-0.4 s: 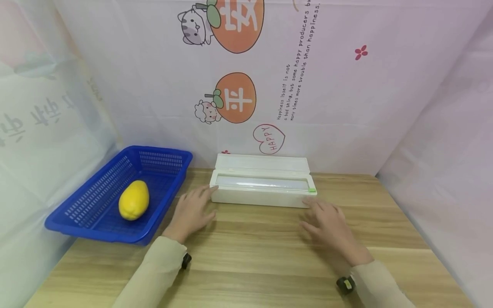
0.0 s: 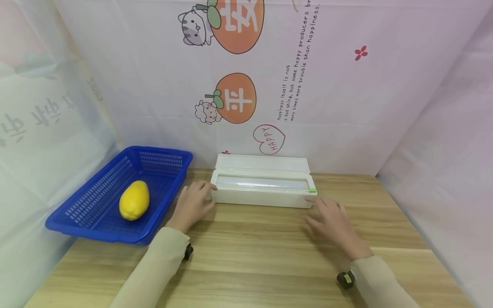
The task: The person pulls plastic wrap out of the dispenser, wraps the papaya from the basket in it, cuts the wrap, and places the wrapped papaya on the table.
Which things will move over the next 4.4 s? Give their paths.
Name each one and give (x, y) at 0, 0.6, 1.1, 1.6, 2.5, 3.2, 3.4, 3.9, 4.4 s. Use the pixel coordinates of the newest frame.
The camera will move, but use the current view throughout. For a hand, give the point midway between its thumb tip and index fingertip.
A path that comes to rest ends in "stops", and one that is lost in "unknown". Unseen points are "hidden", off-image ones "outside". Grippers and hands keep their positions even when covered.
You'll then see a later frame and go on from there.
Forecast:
left hand: (219, 195) (222, 196) (222, 193) (227, 190) (225, 182) (224, 177) (224, 175) (223, 172) (223, 167)
right hand: (309, 207) (312, 203) (313, 194) (310, 191) (314, 187) (314, 182) (315, 180) (316, 177) (318, 174)

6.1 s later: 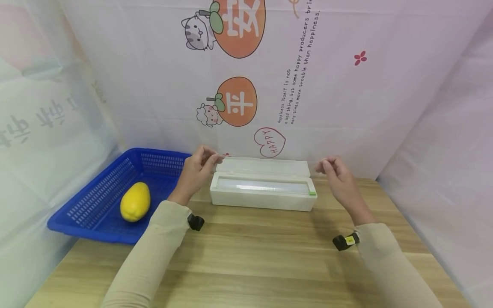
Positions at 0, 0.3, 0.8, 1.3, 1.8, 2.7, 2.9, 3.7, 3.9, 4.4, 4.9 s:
clear plastic wrap sheet: (267, 173) (266, 172) (267, 170) (268, 167) (269, 165) (270, 160) (271, 158) (271, 154) (271, 152) (272, 148) (273, 148)
left hand: (221, 156) (221, 153) (219, 148) (219, 144) (218, 139) (214, 131) (213, 129) (212, 120) (212, 117) (211, 111) (211, 111)
right hand: (327, 164) (329, 161) (331, 158) (335, 153) (338, 148) (344, 140) (346, 138) (349, 130) (350, 127) (354, 121) (357, 121)

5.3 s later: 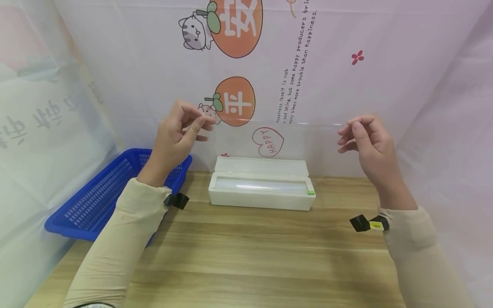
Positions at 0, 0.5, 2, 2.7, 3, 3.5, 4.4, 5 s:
clear plastic wrap sheet: (270, 152) (270, 159) (267, 202) (265, 212) (264, 217) (262, 223) (261, 240) (261, 244)
left hand: (208, 119) (206, 130) (212, 188) (213, 205) (212, 213) (208, 234) (210, 268) (212, 270)
right hand: (355, 126) (353, 140) (334, 193) (330, 211) (331, 222) (330, 243) (324, 276) (318, 274)

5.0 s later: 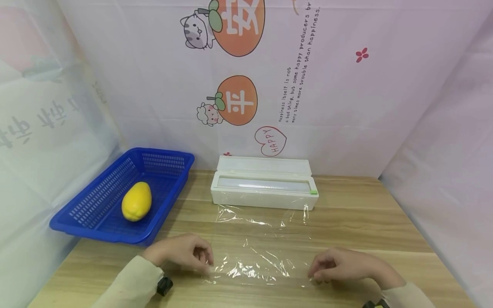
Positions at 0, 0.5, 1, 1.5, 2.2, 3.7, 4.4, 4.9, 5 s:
yellow papaya: (137, 201) (137, 201) (137, 201) (137, 201) (137, 201) (137, 201) (137, 198) (139, 185) (140, 184)
left hand: (213, 269) (216, 268) (217, 260) (209, 221) (179, 177) (141, 190) (143, 187) (147, 173) (148, 171)
right hand: (320, 275) (313, 262) stops

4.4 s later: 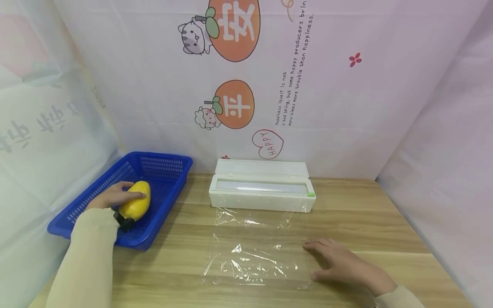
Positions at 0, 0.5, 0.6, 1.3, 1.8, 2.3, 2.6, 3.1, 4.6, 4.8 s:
yellow papaya: (136, 201) (137, 188) (138, 187) (161, 174) (189, 178) (219, 197) (234, 210) (255, 235) (269, 254) (270, 252)
left hand: (142, 190) (146, 176) (146, 175) (171, 163) (200, 171) (229, 192) (244, 208) (265, 236) (280, 254) (280, 254)

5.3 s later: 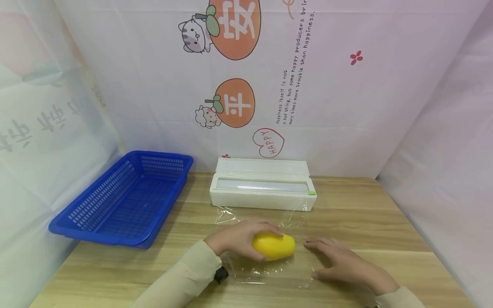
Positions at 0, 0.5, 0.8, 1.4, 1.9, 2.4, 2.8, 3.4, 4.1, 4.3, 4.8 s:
clear plastic wrap sheet: (260, 265) (260, 265) (260, 265) (260, 265) (260, 265) (260, 265) (262, 263) (263, 243) (263, 235) stops
left hand: (279, 248) (278, 248) (277, 248) (256, 238) (234, 257) (223, 284) (224, 280) (224, 265) (230, 252) (232, 248) (235, 242)
right hand: (313, 259) (313, 256) (316, 248) (314, 271) (314, 286) (318, 293) (320, 291) (320, 270) (320, 250) (318, 247) (310, 245)

